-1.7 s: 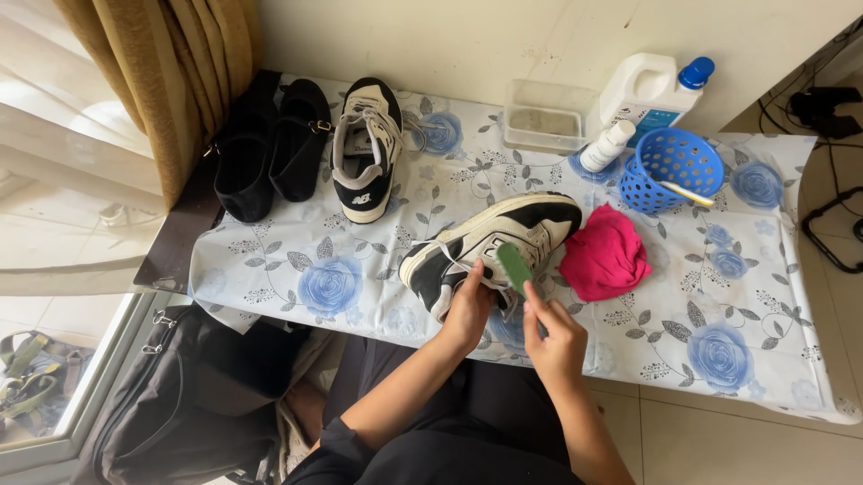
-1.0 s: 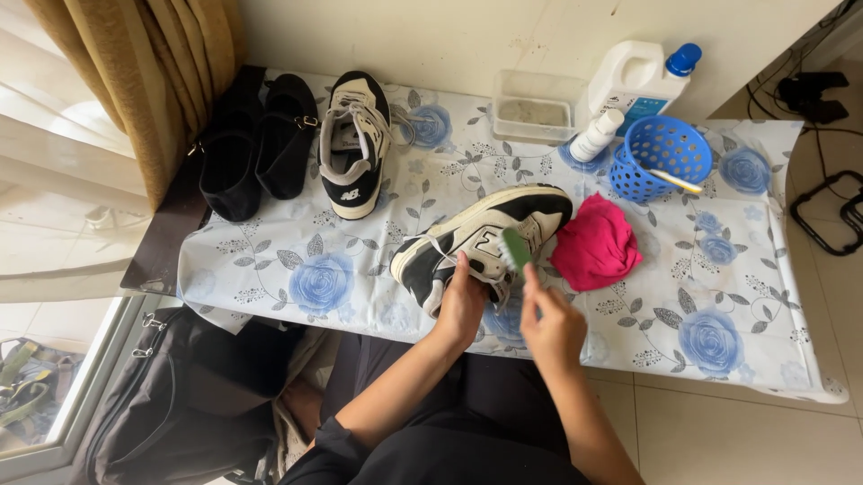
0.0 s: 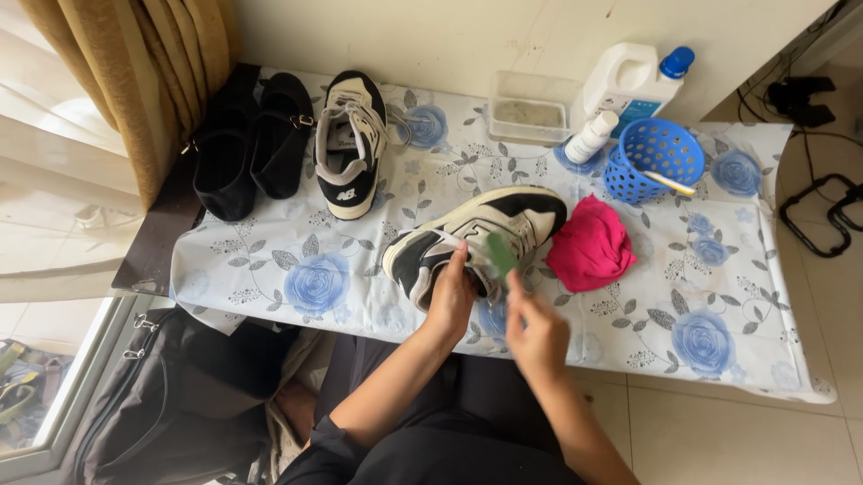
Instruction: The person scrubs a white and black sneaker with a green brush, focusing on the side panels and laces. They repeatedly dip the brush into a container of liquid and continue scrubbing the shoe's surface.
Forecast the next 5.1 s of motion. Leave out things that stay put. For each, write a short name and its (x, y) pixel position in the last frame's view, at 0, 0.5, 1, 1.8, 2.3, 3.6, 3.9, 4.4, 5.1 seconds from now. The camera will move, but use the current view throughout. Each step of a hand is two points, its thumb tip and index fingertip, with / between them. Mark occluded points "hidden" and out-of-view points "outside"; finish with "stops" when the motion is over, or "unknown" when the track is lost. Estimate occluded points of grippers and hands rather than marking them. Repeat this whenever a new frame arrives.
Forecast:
green scrubbing brush: (499, 255) (484, 277) (529, 244) (524, 251) (484, 272) (496, 264) (496, 267) (497, 256) (513, 249)
left hand: (464, 221)/(473, 237) (474, 235)/(472, 257) (478, 270)/(488, 267) (477, 264)/(479, 269) (472, 266)/(477, 269) (469, 261)/(475, 258) (469, 262)/(476, 260) (469, 262)/(474, 262) (468, 255)/(473, 255)
right hand: (515, 297)/(509, 272) (508, 309)/(495, 290) (542, 281)/(538, 260) (540, 294)/(536, 271) (502, 311)/(494, 286) (511, 305)/(508, 285) (515, 307)/(510, 287) (510, 297)/(506, 276) (525, 288)/(525, 267)

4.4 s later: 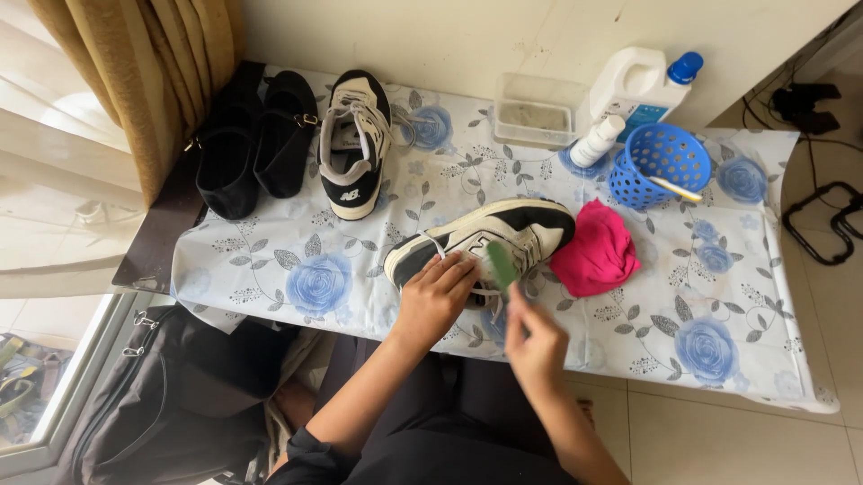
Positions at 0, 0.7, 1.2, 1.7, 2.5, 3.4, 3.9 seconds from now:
green scrubbing brush: (500, 264) (515, 257) (501, 264) (513, 246) (518, 240) (521, 248) (495, 243)
right hand: (513, 306)/(509, 284) (528, 296)/(528, 275) (513, 305)/(511, 282) (524, 284)/(519, 262) (534, 277)/(529, 256) (538, 285)/(535, 263) (514, 278)/(506, 257)

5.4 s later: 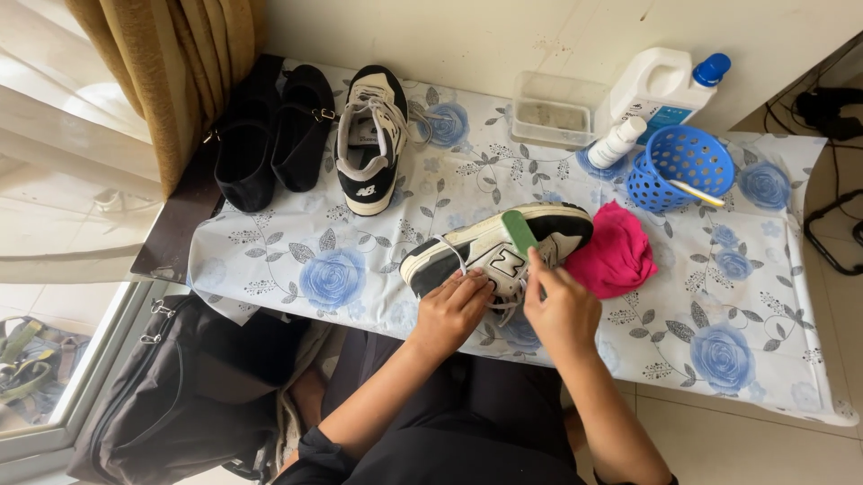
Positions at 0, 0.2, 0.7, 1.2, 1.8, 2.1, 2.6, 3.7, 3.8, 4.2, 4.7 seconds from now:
white and black sneaker: (496, 253) (496, 254) (496, 246) (495, 206) (501, 233) stops
green scrubbing brush: (519, 233) (504, 247) (571, 154) (552, 108) (567, 113) (569, 113) (517, 229) (487, 245) (522, 224) (486, 246) (482, 242)
left hand: (487, 287)/(492, 286) (486, 289)/(492, 289) (492, 270)/(495, 269) (487, 217)/(490, 218) (493, 262)/(493, 263) (490, 267)/(491, 264) (491, 264)/(490, 267) stops
right hand: (535, 272)/(530, 253) (526, 286)/(517, 266) (590, 192)/(587, 167) (561, 117)/(564, 116) (581, 132)/(580, 123) (583, 137)/(582, 125) (527, 269)/(524, 248) (506, 282)/(496, 261) (534, 262)/(530, 241) (504, 283)/(494, 262) (502, 282)/(492, 260)

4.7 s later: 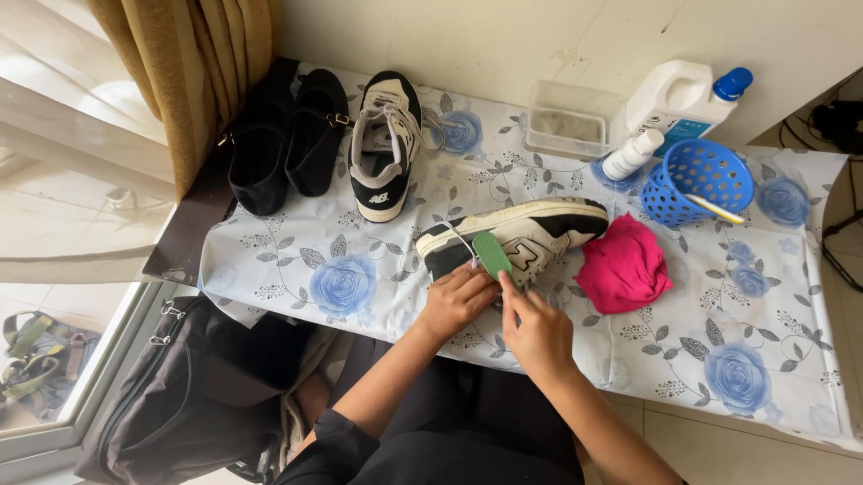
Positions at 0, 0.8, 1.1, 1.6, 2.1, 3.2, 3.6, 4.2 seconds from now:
green scrubbing brush: (491, 255) (495, 257) (495, 245) (525, 234) (536, 238) (531, 246) (508, 258) (542, 239)
left hand: (500, 281)/(496, 286) (499, 279)/(493, 286) (499, 282)/(495, 286) (501, 282)/(499, 284) (485, 277)/(467, 230) (469, 278)/(467, 226) stops
right hand: (510, 295)/(500, 273) (507, 296)/(504, 271) (506, 283)/(503, 265) (536, 278)/(532, 252) (544, 276)/(541, 257) (539, 284)/(537, 266) (522, 295)/(516, 273) (547, 285)/(546, 261)

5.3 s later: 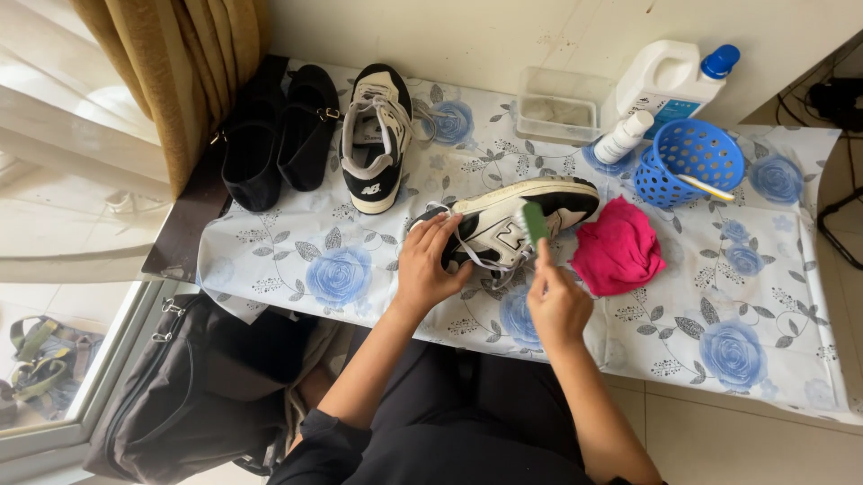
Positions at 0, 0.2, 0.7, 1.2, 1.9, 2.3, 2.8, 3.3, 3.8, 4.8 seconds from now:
green scrubbing brush: (533, 225) (487, 246) (506, 221) (512, 202) (502, 233) (480, 236) (480, 228) (527, 208) (500, 250) (548, 221)
right hand: (542, 267)/(541, 241) (506, 287)/(500, 259) (511, 263)/(514, 235) (522, 241)/(524, 212) (512, 269)/(510, 246) (505, 265)/(492, 245) (505, 253)/(491, 235) (536, 245)/(534, 222) (508, 287)/(505, 262) (547, 262)/(552, 239)

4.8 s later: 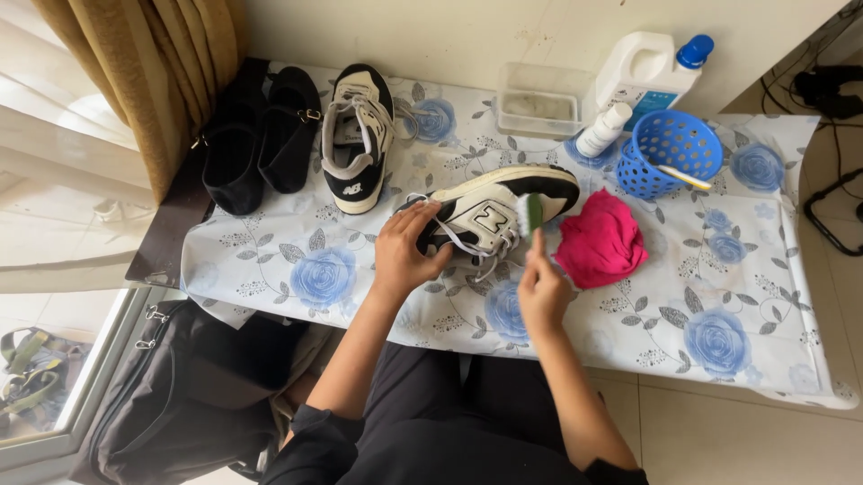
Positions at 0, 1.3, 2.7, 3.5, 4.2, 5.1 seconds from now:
green scrubbing brush: (531, 216) (483, 252) (485, 255) (513, 198) (507, 192) (500, 202)
left hand: (450, 244)/(441, 204) (453, 246)/(432, 241) (450, 238)/(431, 231) (454, 244)/(433, 243) stops
right hand: (532, 257)/(535, 233) (498, 291)/(491, 267) (496, 289)/(492, 266) (521, 234)/(519, 210) (515, 228)/(514, 202) (512, 238)/(508, 212)

